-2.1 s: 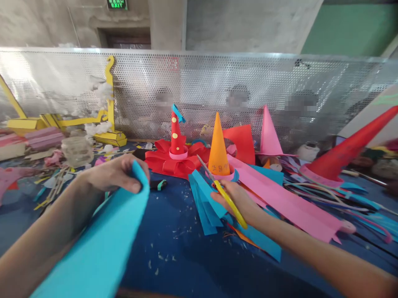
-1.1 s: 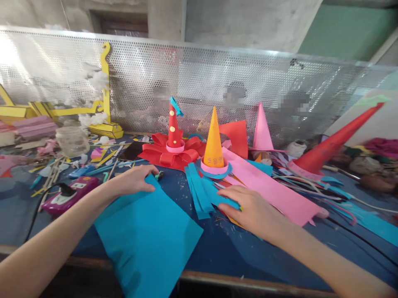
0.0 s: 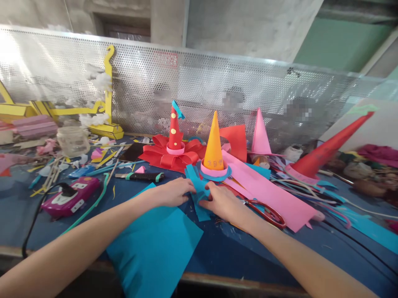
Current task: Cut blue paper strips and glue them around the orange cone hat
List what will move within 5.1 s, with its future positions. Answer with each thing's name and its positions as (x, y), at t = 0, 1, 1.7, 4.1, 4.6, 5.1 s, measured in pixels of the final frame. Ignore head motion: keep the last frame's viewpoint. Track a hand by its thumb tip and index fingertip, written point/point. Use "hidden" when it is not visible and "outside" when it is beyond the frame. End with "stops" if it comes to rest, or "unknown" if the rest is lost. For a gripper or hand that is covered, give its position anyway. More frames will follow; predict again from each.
scissors with yellow and red handles: (256, 208) (256, 208) (256, 208) hidden (215, 187) (216, 188)
blue paper strip: (200, 189) (199, 166) (196, 179) (186, 169) (188, 170) (189, 172)
left hand: (187, 200)/(199, 200) (211, 165)/(203, 161) (186, 141)/(186, 143) (182, 148)/(181, 148) (186, 151)/(184, 152) (190, 156)/(189, 157)
right hand: (202, 201)/(206, 194) (206, 174)/(206, 181) (203, 191)/(207, 197) unknown

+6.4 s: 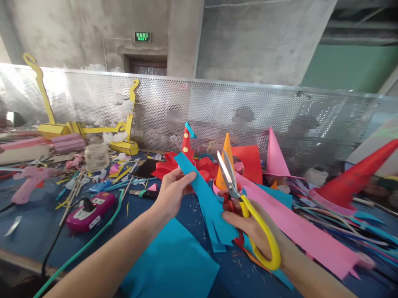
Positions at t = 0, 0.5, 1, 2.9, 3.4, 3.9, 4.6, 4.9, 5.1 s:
scissors with yellow and red handles: (243, 207) (236, 221) hidden hidden (238, 226) stops
blue paper strip: (207, 197) (209, 207) (206, 203) (207, 195) (205, 192) (206, 192) (210, 201) stops
left hand: (199, 173)/(199, 171) (201, 174)/(201, 174) (202, 175)/(199, 181) (207, 181)/(203, 183) (209, 182)/(206, 184) (210, 185)/(208, 187) (209, 182)/(211, 189) stops
right hand: (223, 209)/(220, 201) (225, 219)/(212, 205) unknown

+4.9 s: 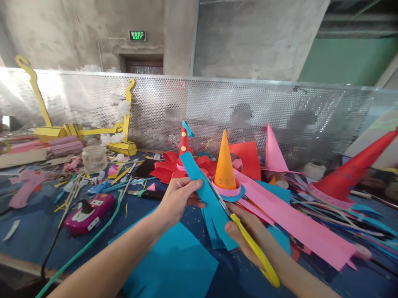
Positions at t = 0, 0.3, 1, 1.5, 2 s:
scissors with yellow and red handles: (236, 222) (234, 222) (234, 222) (261, 207) (263, 224)
blue paper strip: (208, 199) (208, 197) (210, 200) (211, 200) (221, 214)
left hand: (206, 181)/(209, 188) (206, 181)/(209, 188) (210, 184)/(214, 191) (212, 194)/(208, 192) (201, 203)/(197, 197)
right hand: (220, 221)/(216, 217) (219, 221)/(216, 216) (218, 219)/(220, 223) (241, 199)/(238, 197) (251, 226)/(245, 209)

